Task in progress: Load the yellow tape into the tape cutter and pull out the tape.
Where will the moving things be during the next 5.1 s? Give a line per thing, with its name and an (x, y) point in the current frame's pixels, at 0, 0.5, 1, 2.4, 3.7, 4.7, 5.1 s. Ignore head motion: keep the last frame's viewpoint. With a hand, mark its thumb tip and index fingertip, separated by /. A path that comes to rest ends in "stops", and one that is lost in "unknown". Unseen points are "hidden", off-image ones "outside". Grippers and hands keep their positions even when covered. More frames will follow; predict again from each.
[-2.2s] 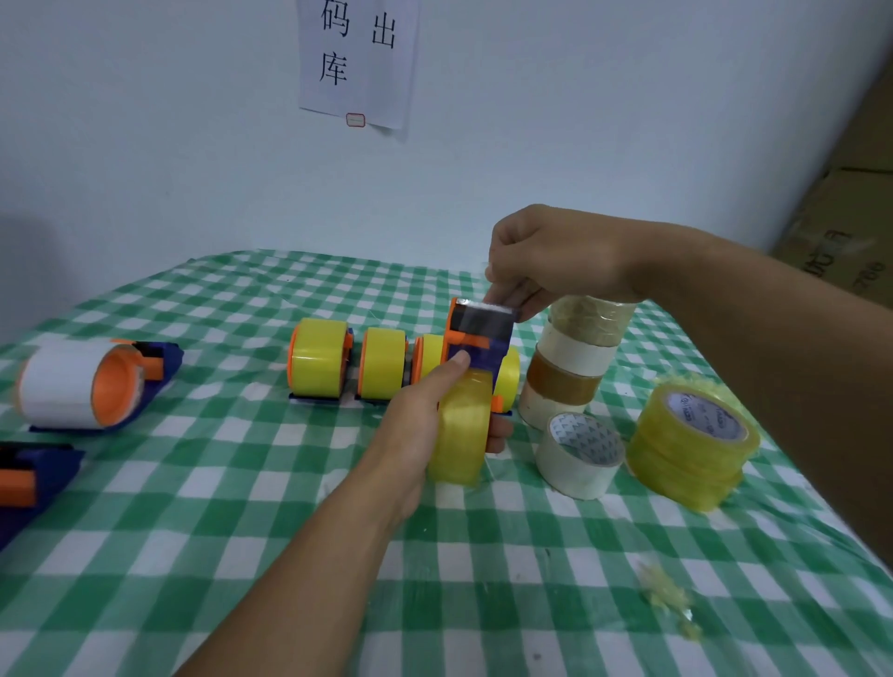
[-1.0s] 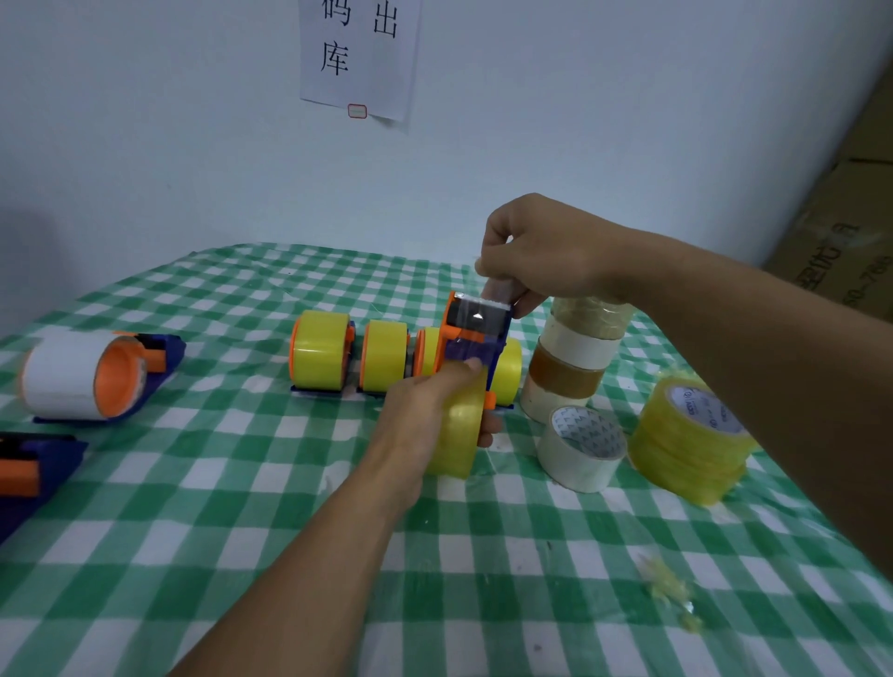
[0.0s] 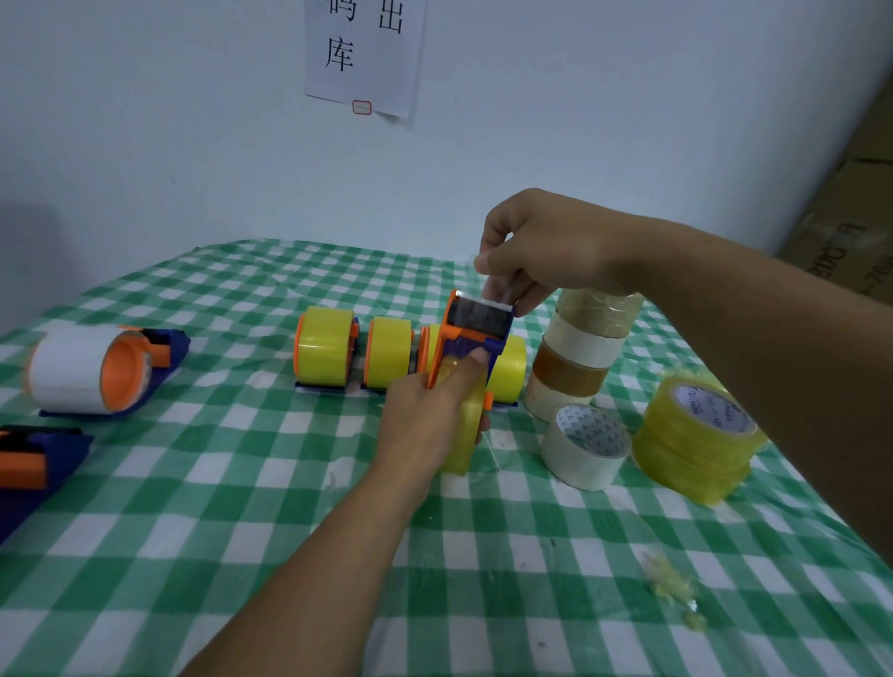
orange and blue tape cutter with yellow tape: (469, 380) (474, 385) (476, 385) (492, 360) (502, 397) (508, 401) (512, 400)
left hand: (487, 355)/(491, 388) (468, 348)/(497, 380) (480, 362)/(499, 391) (443, 383)/(451, 353) (491, 409)/(515, 380) (500, 410)/(513, 376) (500, 412)/(531, 382)
right hand: (480, 263)/(493, 276) (496, 269)/(500, 278) (495, 264)/(505, 277) (535, 225)/(535, 235) (541, 230)/(546, 243) (519, 302)/(521, 302) (525, 297)/(543, 300)

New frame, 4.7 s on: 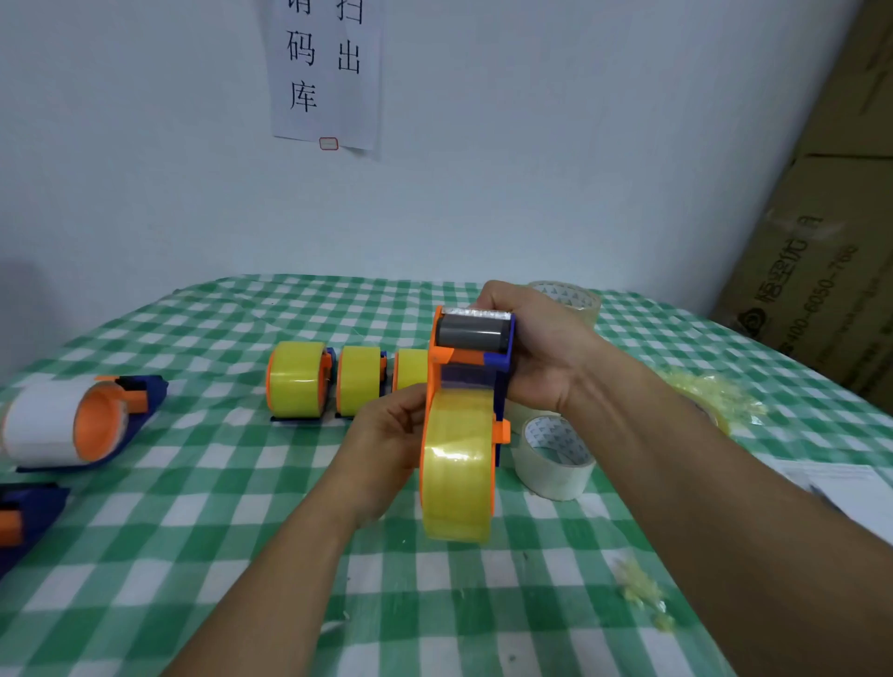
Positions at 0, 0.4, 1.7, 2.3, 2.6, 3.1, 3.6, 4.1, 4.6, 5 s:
orange and blue tape cutter with yellow tape: (465, 422) (468, 429) (473, 461) (556, 572) (492, 569) (453, 543) (443, 549) outside stops
small strip of clear tape: hidden hidden (530, 329) (577, 340) (577, 343) (536, 341) (538, 343) (516, 359) (487, 384) (479, 406)
left hand: (458, 431)/(470, 397) (461, 432)/(483, 402) (435, 454)/(451, 422) (453, 529)/(453, 514) (400, 527)/(405, 515) (387, 513)/(384, 500) (374, 493)/(377, 500) (349, 413)/(355, 441) (475, 396)/(486, 397) (455, 394)/(470, 397)
right hand: (468, 326)/(469, 327) (475, 320)/(488, 323) (523, 310)/(525, 312) (567, 313)/(569, 316) (568, 317)/(568, 320) (519, 310)/(527, 316) (520, 310)/(525, 317) (494, 318)/(504, 328) (482, 372)/(486, 366) (492, 427)/(482, 406)

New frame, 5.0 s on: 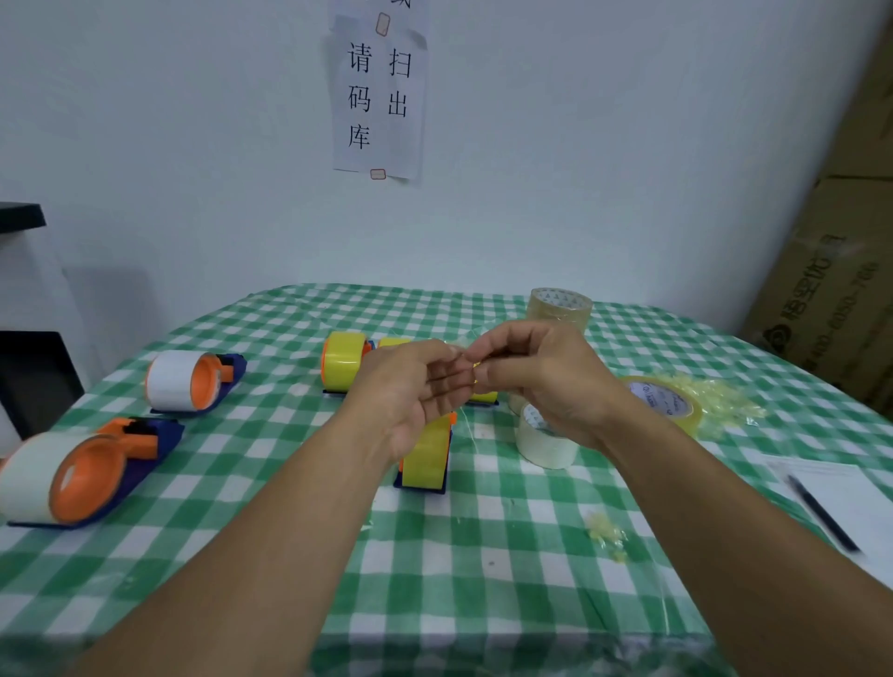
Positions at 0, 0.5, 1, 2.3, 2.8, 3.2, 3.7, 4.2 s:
small strip of clear tape: (472, 366) (470, 373) (479, 377) (481, 376) (493, 374) (493, 373) (500, 377) (505, 391)
left hand: (456, 357)/(466, 360) (466, 381)/(471, 384) (474, 384)/(477, 387) (474, 386)/(485, 383) (492, 391)/(499, 382) (496, 379)/(502, 372) (497, 366)/(497, 382) (494, 391)/(507, 400)
right hand: (480, 380)/(472, 364) (475, 374)/(476, 371) (482, 376)/(482, 381) (481, 370)/(485, 374) (485, 373)/(494, 373) (501, 373)/(501, 378) (508, 373)/(507, 377) (509, 392)/(511, 391)

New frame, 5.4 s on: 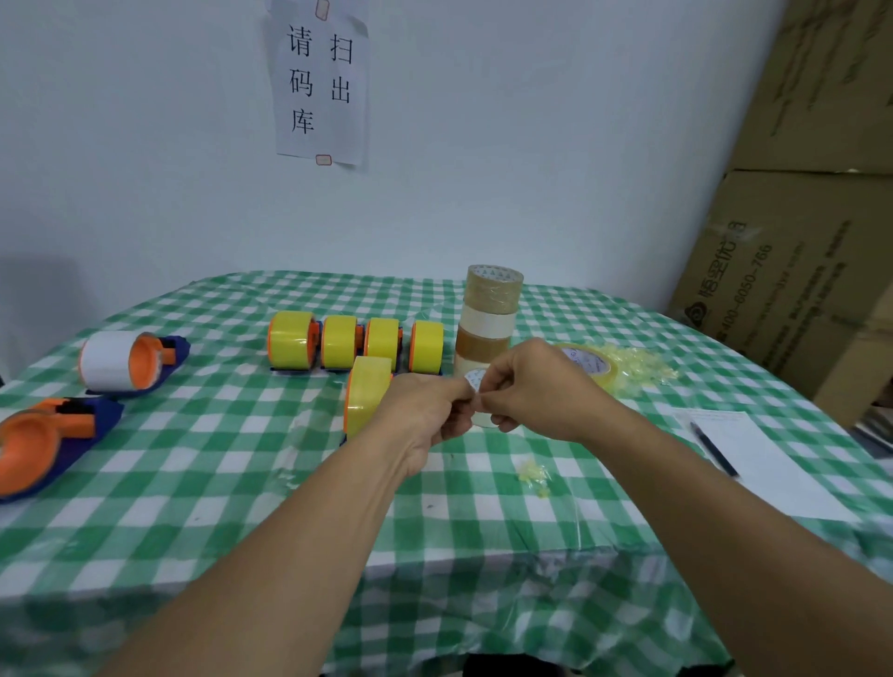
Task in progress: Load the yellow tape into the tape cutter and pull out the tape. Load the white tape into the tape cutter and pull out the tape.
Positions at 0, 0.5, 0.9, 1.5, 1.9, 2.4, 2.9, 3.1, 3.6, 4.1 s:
small strip of clear tape: (476, 401) (520, 446) (536, 472) (541, 466) (529, 473) stops
orange and blue tape cutter: (45, 441) (45, 441) (45, 441) (45, 441) (45, 441) (45, 441) (45, 441) (45, 441) (45, 441) (26, 452)
left hand: (472, 400)/(475, 403) (503, 432)/(510, 456) (486, 444)/(484, 449) (480, 439)/(476, 446) (479, 437)/(473, 442) (468, 428)/(466, 437) (333, 340)/(341, 362) (253, 327)/(241, 348) (23, 382)/(17, 371) (13, 402)/outside
right hand: (474, 401)/(492, 409) (529, 439)/(542, 452) (544, 469)/(544, 466) (551, 459)/(539, 451) (527, 496)/(519, 450) (513, 441)/(517, 436) (363, 354)/(390, 355) (282, 348)/(316, 349) (145, 373)/(174, 373) (136, 384)/(166, 383)

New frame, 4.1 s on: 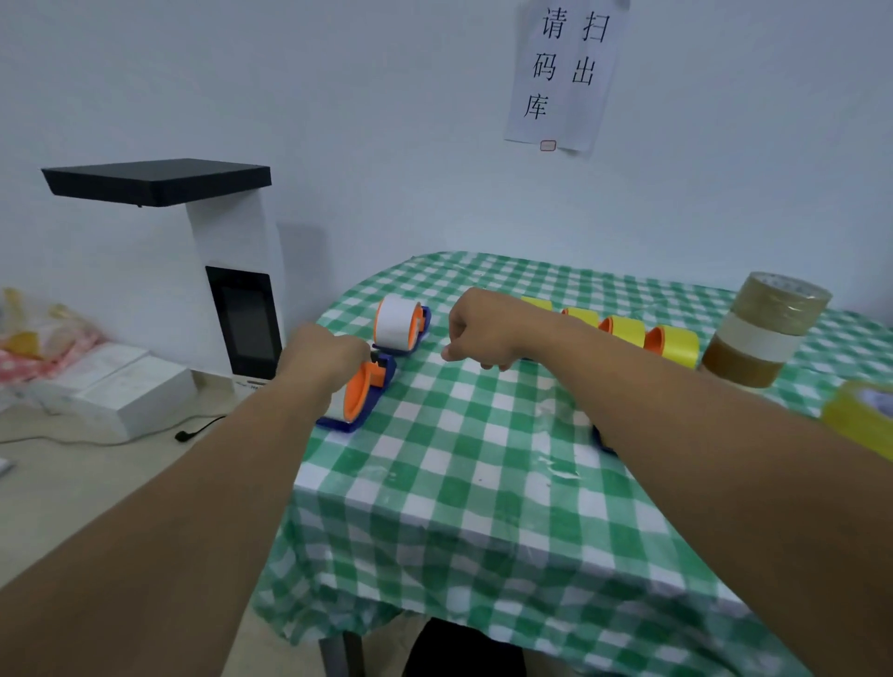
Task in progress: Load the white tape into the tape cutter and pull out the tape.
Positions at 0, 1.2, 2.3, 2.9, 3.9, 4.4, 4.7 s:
orange and blue tape cutter: (361, 389) (701, 241) (720, 221) (721, 215) (692, 232) (684, 229) (695, 232)
white tape roll: (336, 403) (727, 283) (746, 262) (747, 253) (747, 273) (793, 256) (804, 287)
left hand: (360, 348)/(343, 353) (709, 252)/(733, 255) (733, 253)/(746, 254) (745, 226)/(751, 233) (695, 223)/(721, 242) (703, 218)/(716, 236) (722, 236)/(730, 242)
right hand: (447, 351)/(464, 353) (756, 271)/(726, 273) (769, 244)/(730, 240) (760, 235)/(721, 247) (757, 246)/(734, 261) (823, 226)/(784, 238) (803, 261)/(780, 271)

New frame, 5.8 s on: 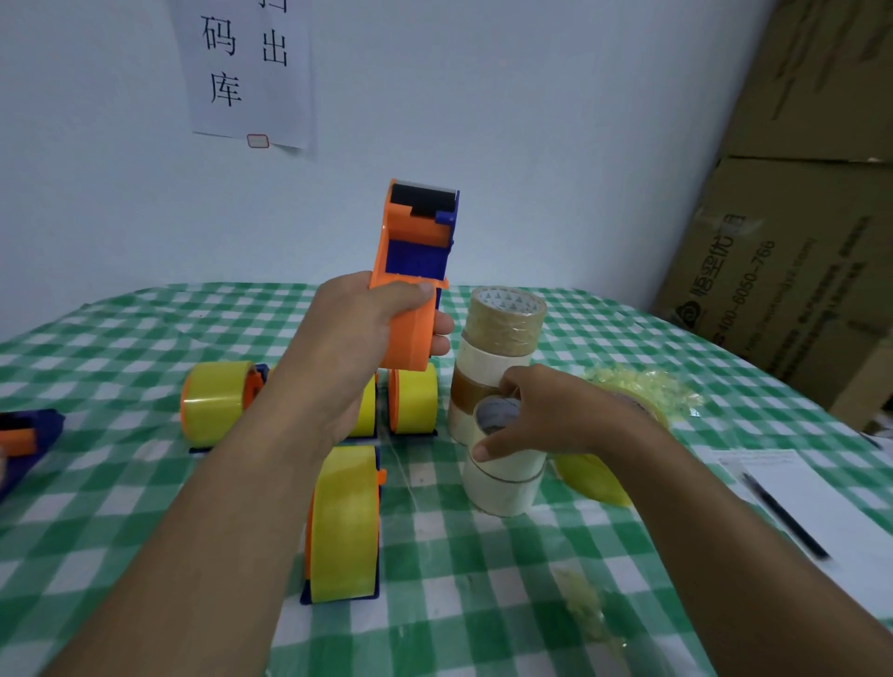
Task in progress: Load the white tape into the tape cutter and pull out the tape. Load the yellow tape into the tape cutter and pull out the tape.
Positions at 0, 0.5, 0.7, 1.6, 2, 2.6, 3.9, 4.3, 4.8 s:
orange and blue tape cutter: (416, 271) (417, 272) (418, 272) (379, 259) (350, 245) (355, 226) (367, 205) (344, 218) (360, 222)
yellow tape roll: (600, 449) (600, 449) (624, 436) (438, 214) (363, 250) (388, 248) (374, 240) (361, 248) (371, 252)
left hand: (422, 285)/(434, 286) (423, 289)/(433, 286) (423, 288)/(433, 286) (362, 261)/(397, 275) (342, 253)/(370, 264) (345, 232)/(390, 254) (358, 216)/(411, 235) (395, 278)/(389, 271) (395, 303)/(400, 287)
right hand: (470, 451)/(497, 404) (571, 383)/(586, 387) (564, 433)/(602, 414) (485, 225)/(495, 242) (409, 266)/(414, 287) (410, 276)/(416, 304) (391, 312)/(396, 225) (387, 300)/(389, 241) (381, 331)/(387, 270)

